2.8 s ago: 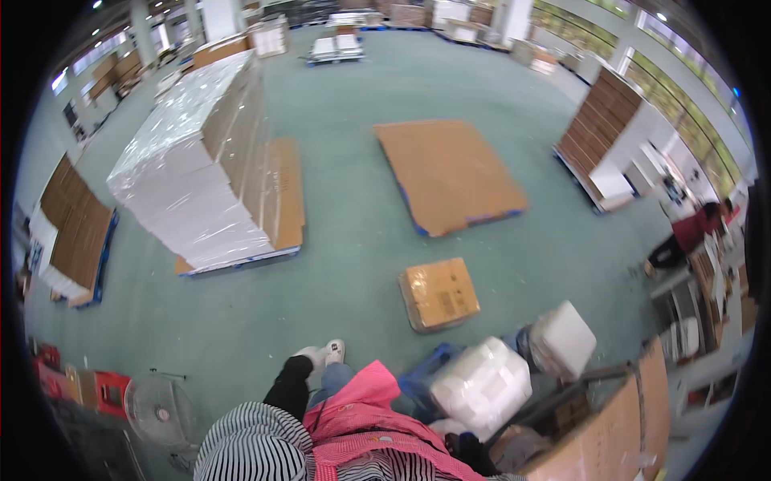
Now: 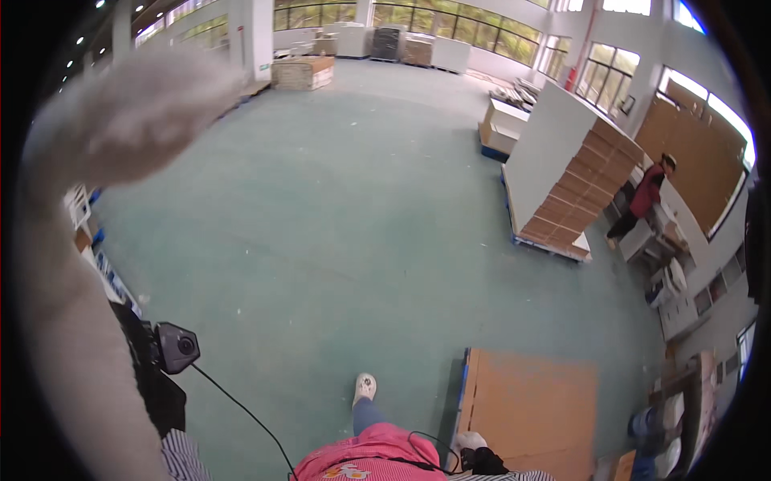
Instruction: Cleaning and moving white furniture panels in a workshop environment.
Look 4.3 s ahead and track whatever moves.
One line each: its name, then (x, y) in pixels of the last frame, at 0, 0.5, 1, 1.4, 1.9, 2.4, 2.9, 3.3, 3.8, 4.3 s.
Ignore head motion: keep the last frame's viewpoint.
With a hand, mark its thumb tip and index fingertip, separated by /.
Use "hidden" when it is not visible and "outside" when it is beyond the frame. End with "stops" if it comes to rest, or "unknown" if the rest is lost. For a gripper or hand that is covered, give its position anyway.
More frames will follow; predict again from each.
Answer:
right hand: (454, 441)/(452, 442) (404, 275)/(407, 279) (406, 238)/(411, 245) (401, 156)/(406, 167) (412, 148)/(414, 152) (409, 126)/(411, 130) (404, 103)/(406, 106) (398, 93)/(400, 96) (388, 79)/(389, 81) (371, 79)/(371, 81)

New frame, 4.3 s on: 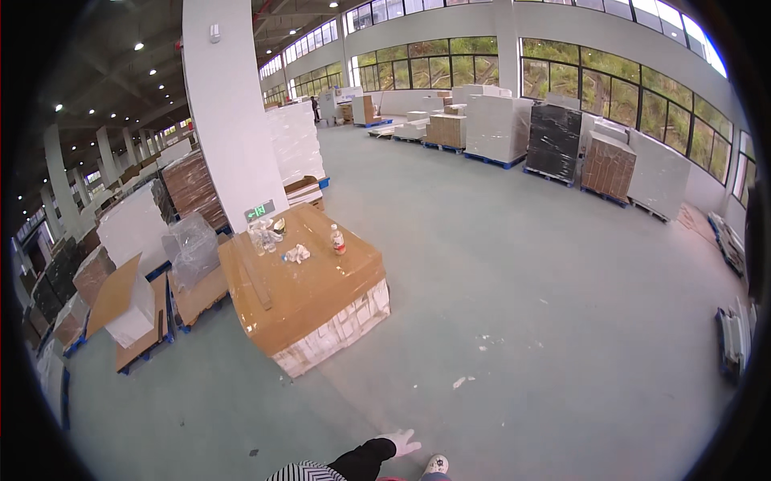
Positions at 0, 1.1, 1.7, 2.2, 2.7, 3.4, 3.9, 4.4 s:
left hand: (419, 440)/(411, 433) (414, 221)/(407, 230) (386, 188)/(385, 192) (385, 173)/(382, 177) (368, 158)/(366, 160) (346, 149)/(344, 152) (351, 132)/(351, 134) (340, 135)/(338, 138)
right hand: (452, 475)/(454, 466) (496, 253)/(499, 257) (456, 191)/(458, 196) (434, 165)/(437, 168) (411, 153)/(414, 156) (383, 132)/(386, 135) (382, 138)/(383, 140) (369, 127)/(370, 128)

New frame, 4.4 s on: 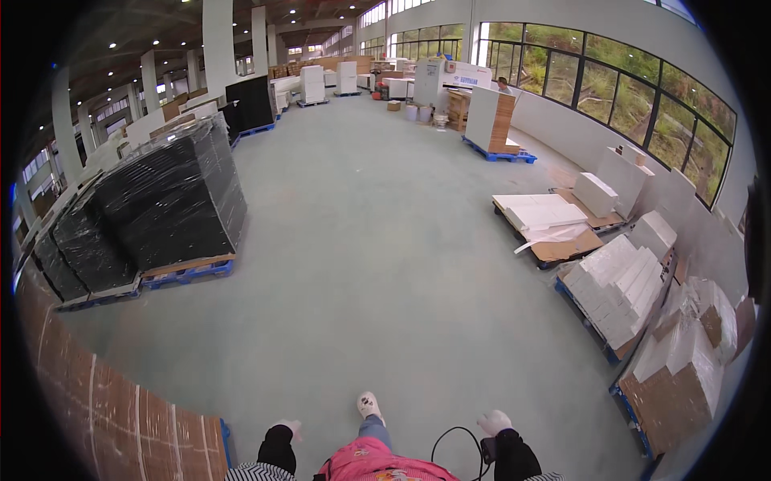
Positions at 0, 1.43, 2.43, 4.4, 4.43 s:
left hand: (308, 431)/(300, 431) (365, 189)/(362, 192) (381, 149)/(378, 151) (455, 112)/(453, 115) (456, 108)/(455, 112)
right hand: (484, 424)/(486, 426) (443, 210)/(443, 214) (437, 156)/(438, 160) (507, 101)/(511, 104) (508, 100)/(512, 103)

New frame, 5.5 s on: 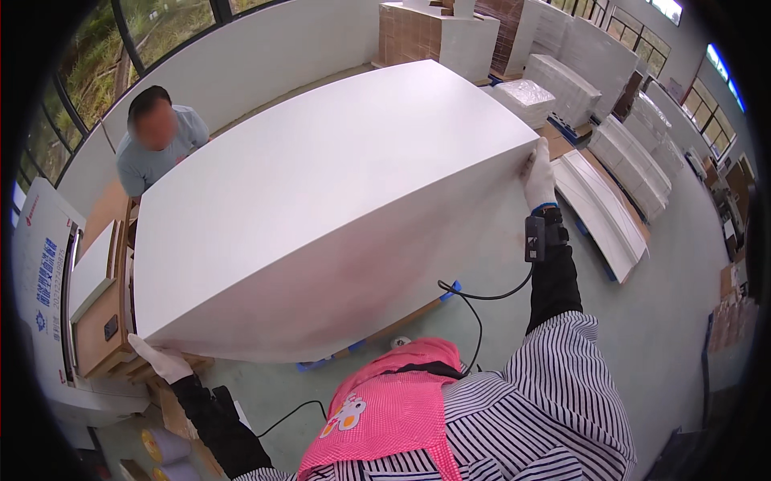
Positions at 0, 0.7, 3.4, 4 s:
large white furniture panel: (331, 180) (331, 180) (255, 223) (325, 196)
left hand: (128, 339)/(136, 324) (139, 343)/(150, 326) (121, 335)/(148, 313) (137, 240)/(155, 241)
right hand: (542, 140)/(521, 145) (542, 146)/(539, 144) (559, 146)/(528, 153) (542, 157)/(524, 169)

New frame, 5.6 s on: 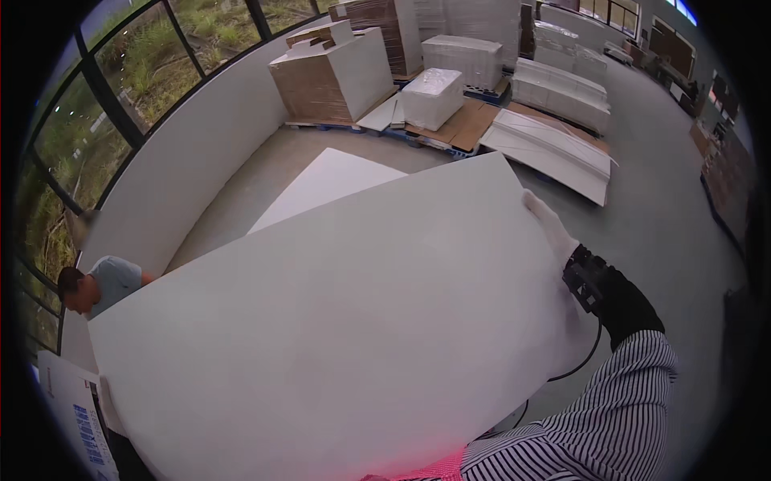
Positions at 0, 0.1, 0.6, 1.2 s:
large white furniture panel: (343, 327) (382, 327) (573, 312) (680, 241)
left hand: (104, 376)/(120, 357) (112, 370)/(130, 351) (410, 203)/(418, 207) (649, 164)/(644, 171)
right hand: (527, 196)/(502, 208) (549, 210)/(525, 217) (687, 283)/(669, 279) (730, 333)/(721, 328)

